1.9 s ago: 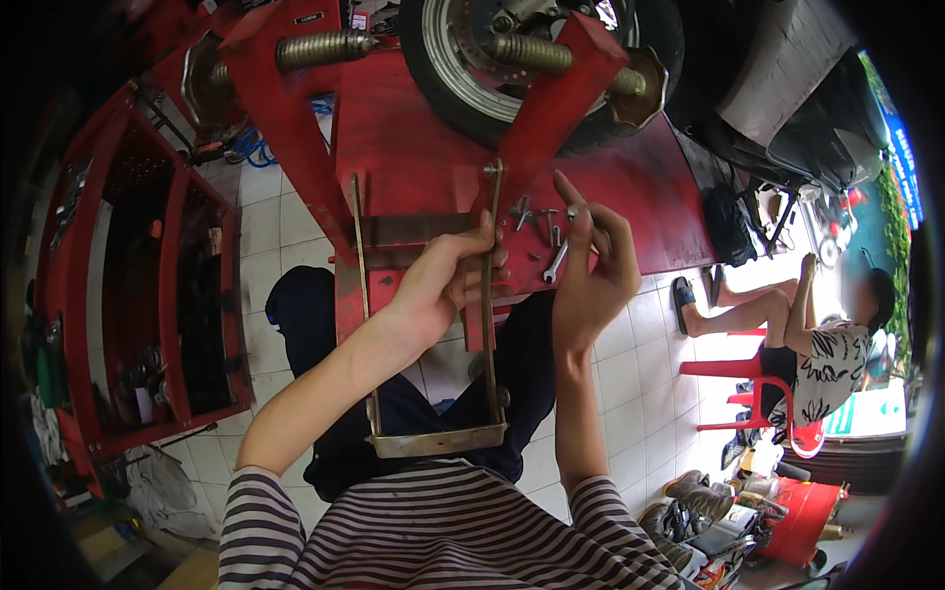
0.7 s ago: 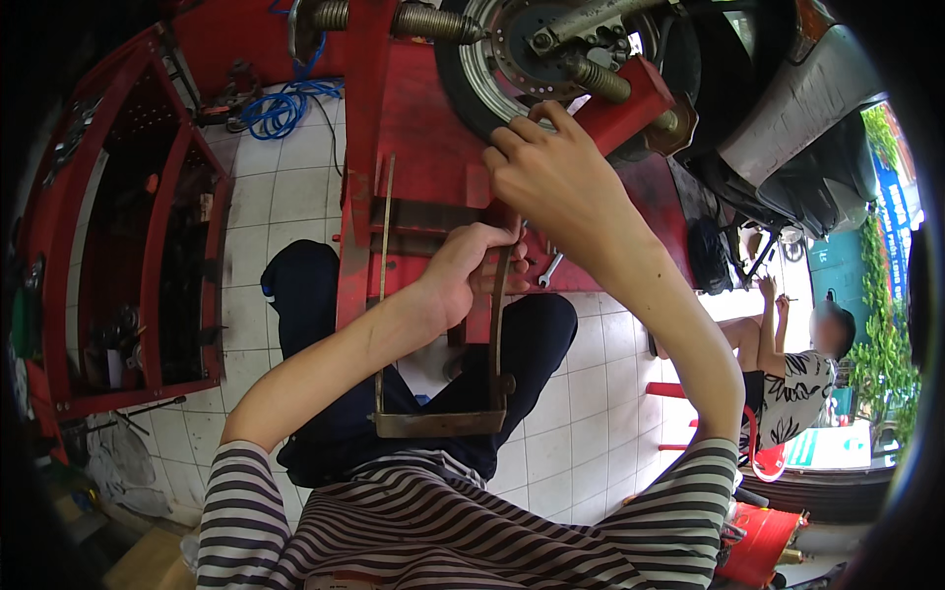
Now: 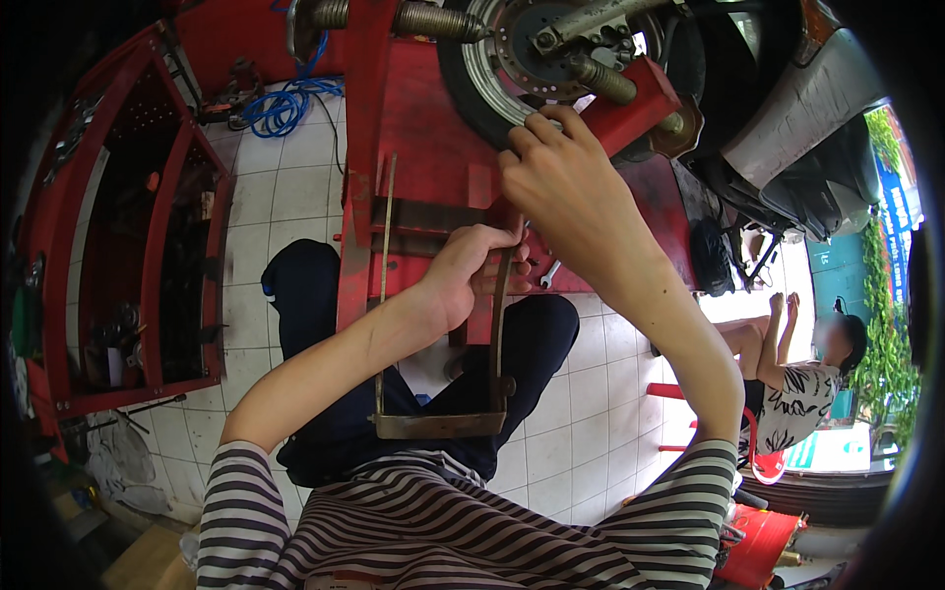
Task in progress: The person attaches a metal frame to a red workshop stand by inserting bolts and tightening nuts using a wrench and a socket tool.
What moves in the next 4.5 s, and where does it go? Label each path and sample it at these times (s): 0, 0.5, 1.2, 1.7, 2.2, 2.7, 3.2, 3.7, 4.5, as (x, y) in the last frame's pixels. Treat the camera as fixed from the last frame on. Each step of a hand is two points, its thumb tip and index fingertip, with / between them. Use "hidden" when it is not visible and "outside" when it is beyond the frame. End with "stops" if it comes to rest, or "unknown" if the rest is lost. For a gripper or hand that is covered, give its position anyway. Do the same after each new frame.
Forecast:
silver combination wrench: (552, 271) (552, 271) (552, 271) (552, 271) (552, 271) (568, 250) (567, 252) (574, 295) (516, 218)
left hand: (514, 235)/(519, 236) (516, 233)/(523, 235) (514, 231)/(519, 241) (514, 217)/(517, 239) (507, 217)/(513, 235) (502, 218)/(508, 234) (500, 222)/(506, 231) (507, 218)/(513, 234) (494, 228)/(514, 230)
right hand: (532, 183)/(530, 177) (538, 187)/(531, 171) (541, 213)/(508, 122) (555, 284)/(591, 248) (575, 261)/(577, 245) (553, 264)/(575, 254) (565, 266)/(582, 260) (591, 326)/(600, 318) (490, 315)/(501, 285)

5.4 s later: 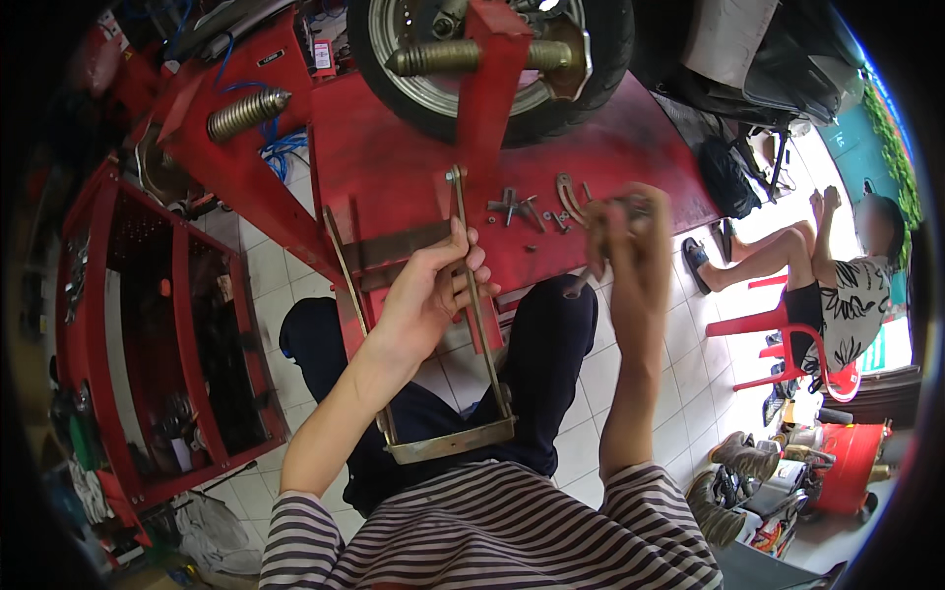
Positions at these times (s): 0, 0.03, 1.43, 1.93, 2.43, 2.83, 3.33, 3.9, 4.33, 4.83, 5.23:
silver combination wrench: (594, 265) (584, 265) (444, 225) (443, 228) (424, 211) (366, 219) (366, 247) (440, 242) (448, 239) (443, 241) (459, 230)
left hand: (465, 231)/(476, 237) (463, 231)/(475, 237) (455, 243)/(476, 234) (450, 242)/(464, 239) (464, 224)/(476, 243) (469, 218)/(482, 245) (476, 221)/(489, 243) (474, 240)/(488, 241) stops
right hand: (617, 204)/(612, 196) (598, 201)/(595, 194) (471, 296)/(457, 264) (450, 273)/(443, 249) (458, 201)/(468, 192) (448, 179)/(463, 176) (464, 214)/(472, 212) (490, 312)/(458, 296) (487, 313)/(451, 305) (471, 305)/(443, 307) (480, 303)/(452, 309)

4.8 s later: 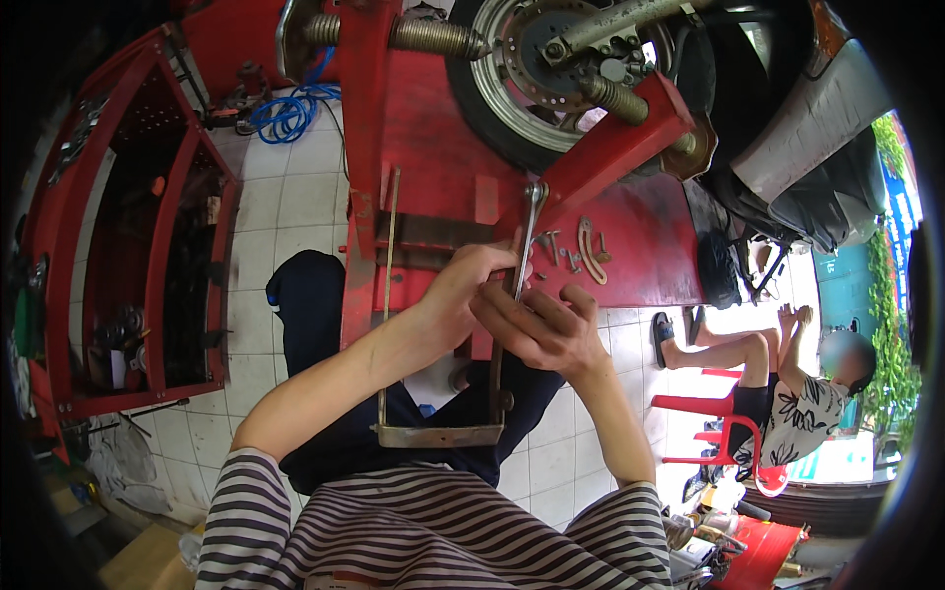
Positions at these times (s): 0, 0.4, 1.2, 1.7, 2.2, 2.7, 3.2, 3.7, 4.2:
U-shaped metal frame: (439, 435) (439, 435) (439, 434) (439, 432) (439, 434) (440, 434) (443, 442) (460, 457) (463, 450)
silver combination wrench: (524, 246) (524, 241) (522, 239) (586, 298) hidden hidden hidden (644, 326) (612, 340)
left hand: (522, 250)/(528, 259) (519, 249)/(526, 259) (511, 241)/(517, 260) (523, 234)/(526, 256) (523, 243)/(530, 257) (520, 246)/(533, 255) (524, 237)/(528, 258) (509, 235)/(515, 251) (518, 237)/(520, 251)
right hand: (502, 311)/(484, 305) (502, 312)/(477, 309) (494, 308)/(475, 289) (577, 343)/(579, 333) (547, 290)/(538, 229) (527, 288)/(530, 247) (573, 326)/(589, 310) (631, 313)/(636, 309) (670, 333)/(656, 321)

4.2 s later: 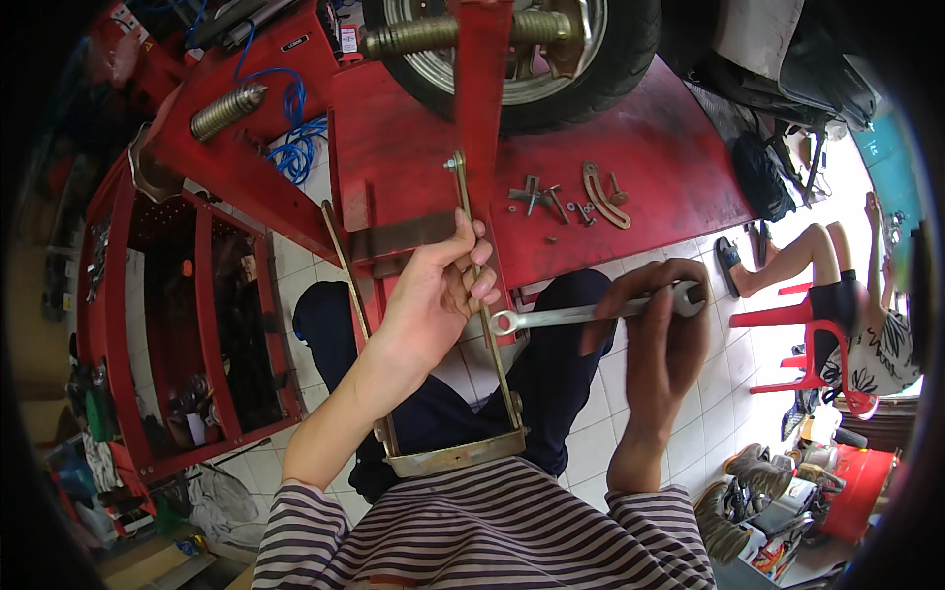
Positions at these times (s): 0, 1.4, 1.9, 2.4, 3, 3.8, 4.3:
silver combination wrench: (591, 311) (437, 246) (443, 240) (461, 226) (437, 256) (455, 234) hidden
left hand: (466, 219)/(478, 232) (450, 236)/(475, 225) (449, 237)/(485, 226) (459, 241)/(484, 221) (466, 224)/(479, 231) (472, 225)/(487, 235) (473, 233)/(487, 243)
right hand: (665, 285)/(648, 272) (448, 285)/(416, 256) (462, 298)/(430, 262) (478, 310)/(453, 286) (475, 328)/(459, 330) (446, 239)/(432, 226) (403, 145)/(404, 133)

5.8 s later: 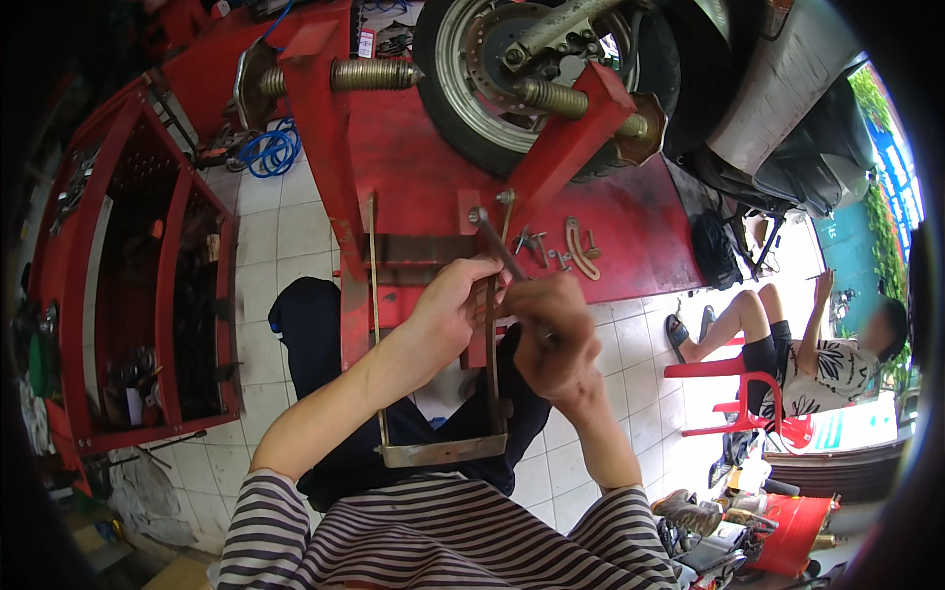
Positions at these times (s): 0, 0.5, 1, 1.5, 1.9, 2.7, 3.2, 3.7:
silver combination wrench: (509, 263) (514, 189) (521, 237) (503, 249) (514, 253) (536, 209) (518, 225) (504, 240)
right hand: (517, 305)/(513, 300) (534, 210)/(533, 175) (528, 268)/(526, 233) (490, 329)/(477, 300) (498, 326)/(496, 290) (545, 212)/(557, 187) (516, 195)/(522, 154) (480, 328)/(478, 283)

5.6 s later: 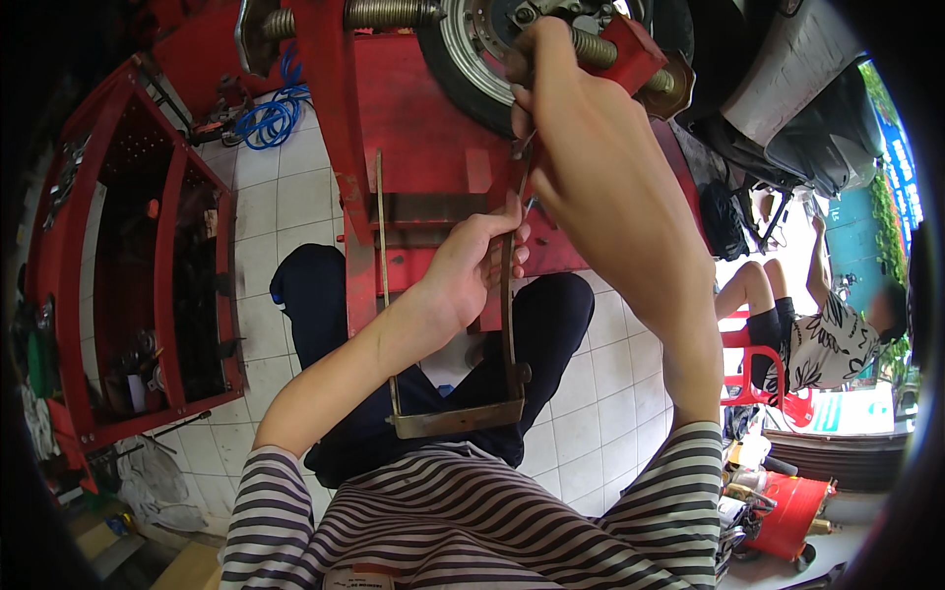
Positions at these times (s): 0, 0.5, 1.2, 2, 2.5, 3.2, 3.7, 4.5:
U-shaped metal frame: (458, 420) (459, 418) (460, 418) (473, 416) (484, 412) (465, 399) (445, 371) (444, 365)
silver combination wrench: (523, 125) (527, 117) (525, 188) (514, 193) (488, 191) (616, 310) (596, 332) (588, 351)
left hand: (519, 207)/(520, 221) (516, 201)/(516, 218) (494, 201)/(516, 212) (528, 212)/(529, 222) (516, 221)/(518, 231) (504, 194)/(525, 220) (490, 282)/(486, 236) (391, 243)/(396, 257)
right hand: (555, 136)/(537, 74) (557, 155)/(550, 95) (502, 271)/(502, 213) (483, 267)/(465, 225) (450, 279)/(444, 256) (655, 301)/(657, 282) (660, 315)/(653, 294) (639, 329)/(633, 309)

